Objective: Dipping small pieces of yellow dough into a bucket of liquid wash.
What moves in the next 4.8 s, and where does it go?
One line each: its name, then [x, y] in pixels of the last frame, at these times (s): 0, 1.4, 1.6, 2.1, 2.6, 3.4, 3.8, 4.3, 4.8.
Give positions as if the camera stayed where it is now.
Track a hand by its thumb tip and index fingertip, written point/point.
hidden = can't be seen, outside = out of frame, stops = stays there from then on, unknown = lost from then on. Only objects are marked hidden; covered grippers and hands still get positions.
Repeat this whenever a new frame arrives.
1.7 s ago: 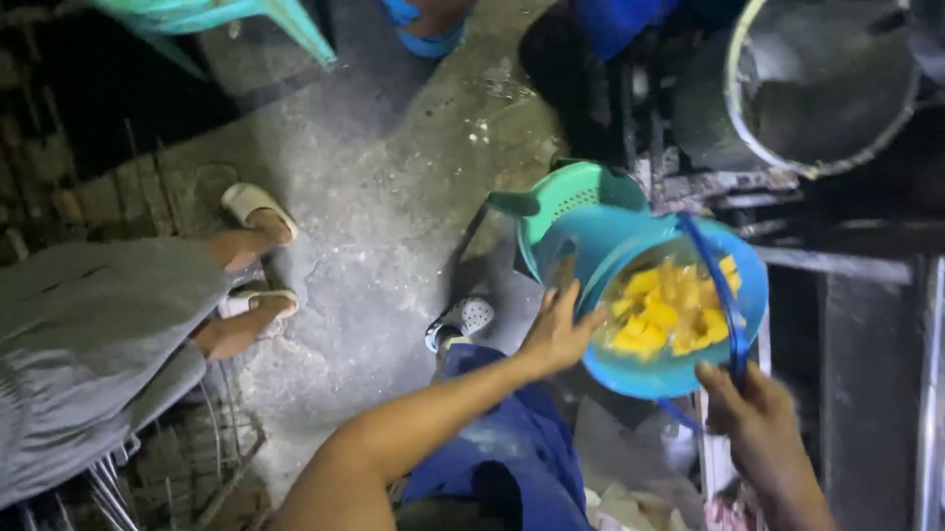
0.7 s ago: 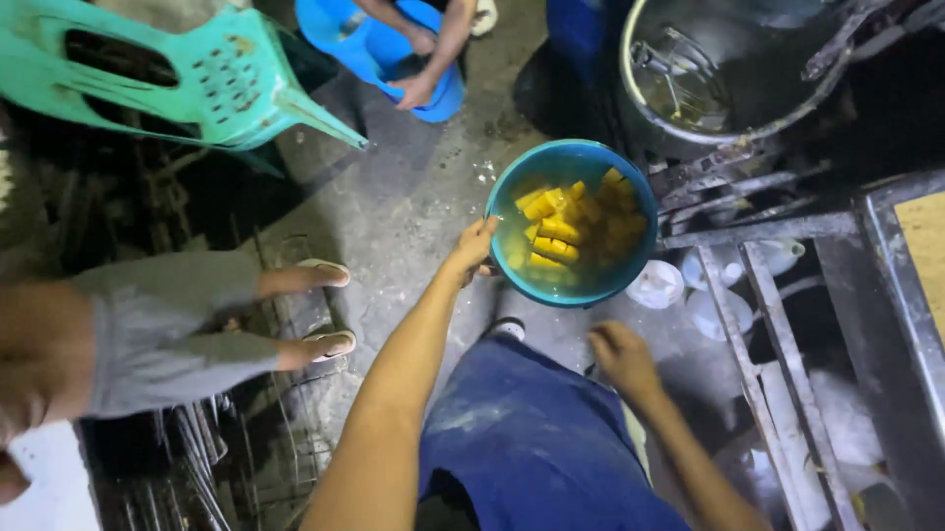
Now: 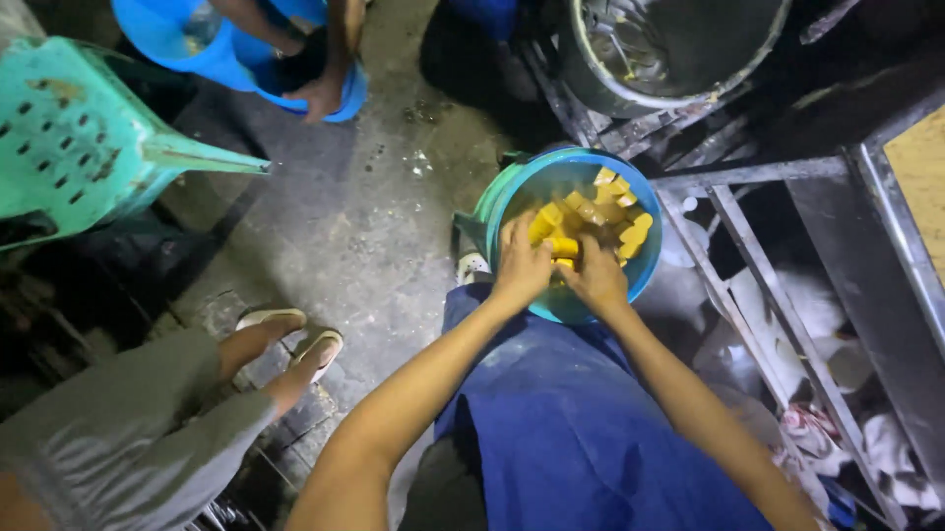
left hand: [548, 244]/[532, 214] [580, 205]/[548, 196] [569, 215]/[559, 188] [556, 222]/[559, 198] [558, 229]/[573, 215] [569, 224]/[566, 205] [568, 249]/[573, 240] [569, 230]/[573, 221] [570, 208]/[558, 180]
right hand: [556, 265]/[577, 237] [549, 243]/[603, 217] [579, 226]/[595, 218] [536, 254]/[575, 218] [570, 250]/[604, 214] [541, 242]/[564, 209] [554, 243]/[560, 224] [543, 243]/[561, 218] [566, 226]/[590, 222]

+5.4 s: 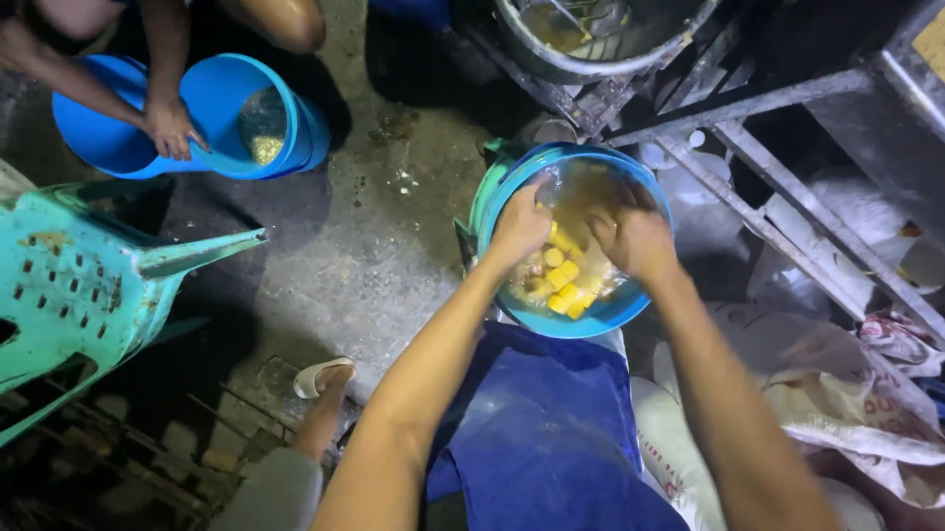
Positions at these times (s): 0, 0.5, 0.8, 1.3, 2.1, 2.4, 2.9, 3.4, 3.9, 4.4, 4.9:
yellow dough pieces: [561, 270] [568, 256] [569, 261] [579, 255] [581, 257] [573, 264] [575, 254] [572, 259] [571, 259] [567, 260] [572, 236]
left hand: [544, 208]/[548, 179] [585, 174]/[575, 198] [565, 180]/[553, 194] [577, 202]/[560, 203] [552, 222]/[563, 197] [592, 212]/[613, 176] [577, 191]/[570, 201] [563, 199]/[572, 193] [582, 219]/[584, 194] [570, 225]/[577, 202] [569, 230]/[564, 216]
right hand: [576, 214]/[604, 218] [562, 196]/[563, 185] [583, 208]/[590, 200] [558, 226]/[572, 215] [598, 242]/[618, 245] [655, 203]/[620, 224] [576, 215]/[587, 202] [604, 218]/[601, 215] [576, 220]/[597, 207] [565, 241]/[555, 186] [555, 248]/[562, 223]

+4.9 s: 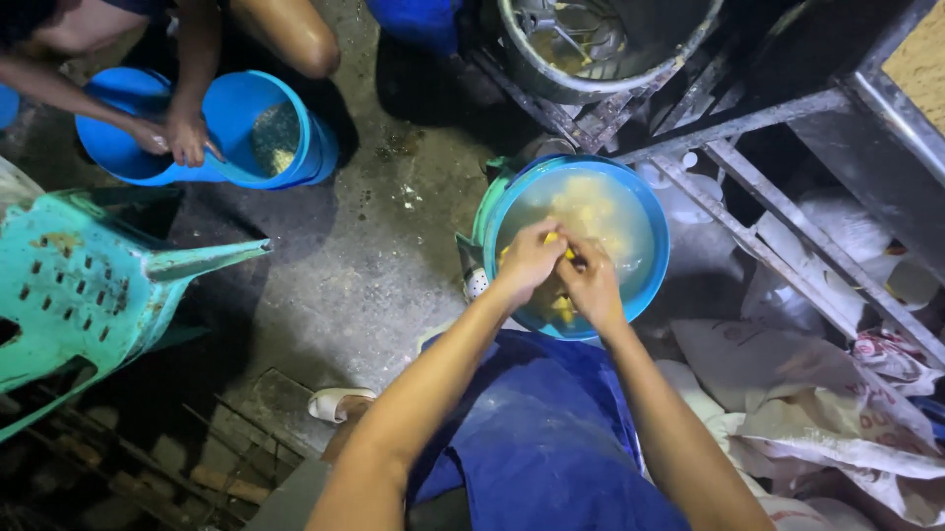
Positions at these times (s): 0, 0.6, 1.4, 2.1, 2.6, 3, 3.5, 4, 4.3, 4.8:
yellow dough pieces: [570, 245] [571, 272] [570, 257] [570, 262] [576, 269] [566, 272] [570, 270] [566, 269] [566, 272] [566, 264]
left hand: [567, 239]/[562, 226] [554, 256]/[568, 224] [574, 206]/[559, 189] [561, 218]/[553, 202] [577, 237]/[597, 185] [562, 221]/[566, 205] [589, 213]/[583, 212] [564, 202]/[573, 203] [579, 208]/[573, 203] [555, 250]/[548, 194]
right hand: [554, 256]/[561, 232] [599, 258]/[608, 258] [595, 239]/[600, 218] [573, 249]/[579, 223] [598, 259]/[590, 242] [567, 252]/[571, 211] [571, 236]/[585, 215] [582, 232]/[605, 205] [588, 223]/[596, 210] [582, 287]/[598, 240]

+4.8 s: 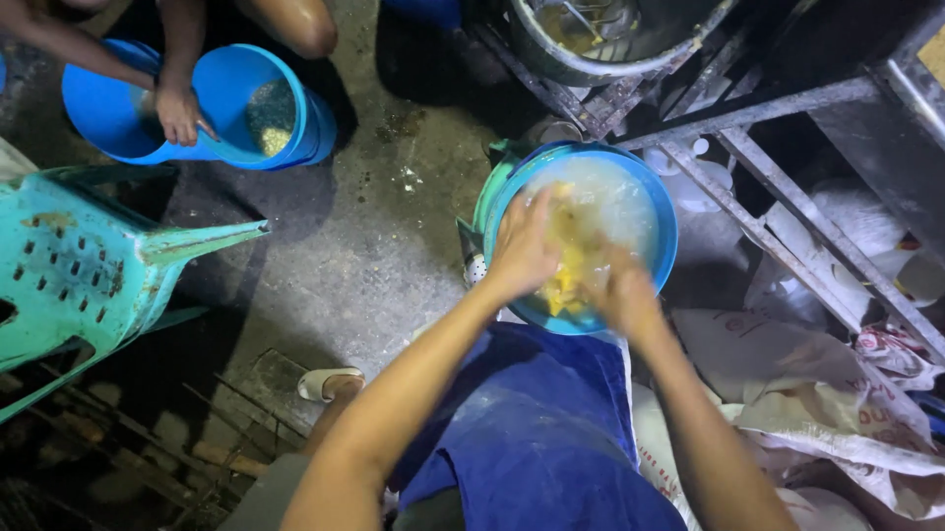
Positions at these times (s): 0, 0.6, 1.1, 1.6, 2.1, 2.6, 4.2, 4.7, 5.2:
yellow dough pieces: [565, 263] [571, 236] [564, 236] [571, 229] [566, 238] [569, 242] [556, 272] [556, 239] [568, 236]
left hand: [554, 248]/[548, 190] [573, 227]/[557, 197] [552, 226]/[540, 208] [560, 240]/[565, 237] [564, 217]/[562, 193] [560, 216]/[567, 214] [540, 208]/[525, 215] [565, 168]/[572, 199] [576, 169]/[571, 194]
right hand: [581, 285]/[599, 237] [570, 240]/[584, 215] [583, 236]/[601, 230] [558, 255]/[560, 249] [563, 220]/[576, 205] [560, 237]/[569, 224] [626, 213]/[627, 214] [609, 170]/[588, 174] [570, 227]/[602, 217]

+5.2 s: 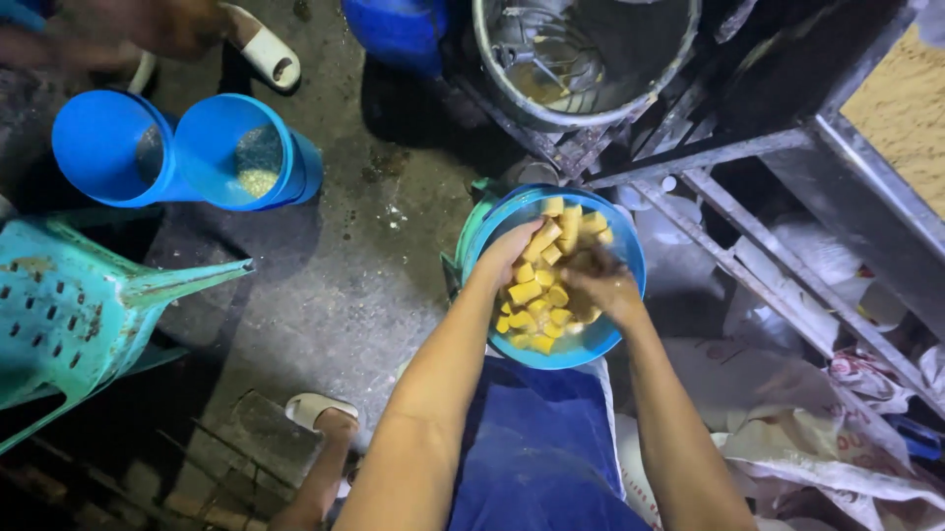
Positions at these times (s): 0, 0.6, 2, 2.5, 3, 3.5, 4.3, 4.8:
yellow dough pieces: [546, 277] [552, 281] [541, 291] [531, 287] [541, 300] [543, 306] [545, 289] [547, 305]
left hand: [550, 215]/[547, 237] [535, 237]/[532, 225] [560, 246]/[551, 224] [535, 242]/[518, 227] [553, 256]/[555, 248] [532, 239]/[538, 227] [545, 246]/[539, 248] [541, 279]/[541, 255]
right hand: [547, 269]/[579, 258] [567, 238]/[559, 230] [545, 267]/[556, 229] [537, 283]/[546, 252] [543, 260]/[558, 258] [575, 249]/[588, 236] [546, 270]/[557, 247] [552, 247]/[571, 255]

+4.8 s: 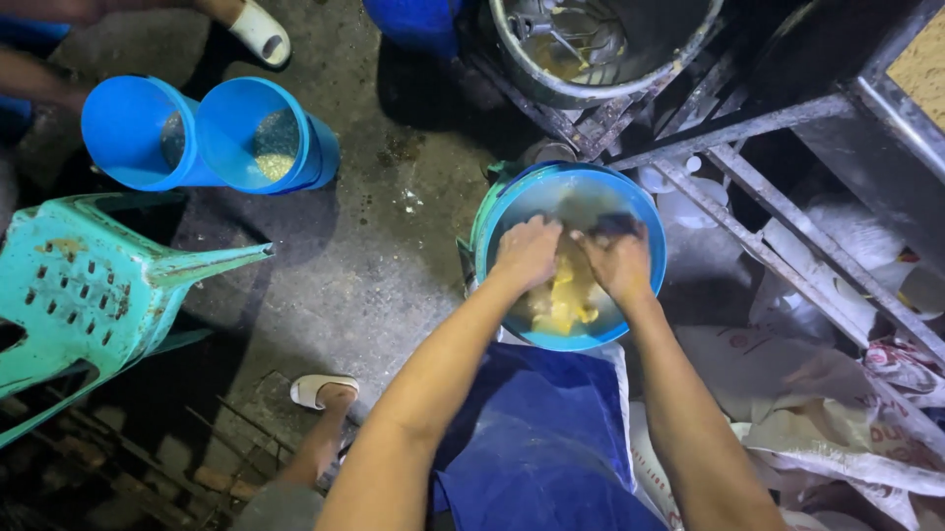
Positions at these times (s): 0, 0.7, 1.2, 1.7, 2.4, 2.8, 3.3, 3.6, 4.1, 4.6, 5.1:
yellow dough pieces: [563, 289] [562, 263] [562, 281] [563, 285] [566, 260] [571, 269] [561, 281] [551, 291] [563, 259] [553, 280] [568, 260]
left hand: [557, 263]/[557, 239] [558, 222]/[552, 224] [586, 226]/[578, 222] [543, 235]/[541, 209] [573, 190]/[554, 220] [572, 204]/[559, 214] [539, 236]/[533, 213] [534, 247]/[525, 226] [581, 248]/[568, 246] [534, 209]/[517, 220] [556, 192]/[554, 201]
right hand: [569, 230]/[589, 239] [570, 220]/[574, 211] [578, 236]/[588, 219] [602, 221]/[622, 223] [607, 205]/[589, 215] [608, 220]/[592, 214] [576, 271]/[597, 255] [581, 272]/[572, 268] [568, 257]/[568, 239] [604, 202]/[587, 192] [588, 192]/[570, 205]

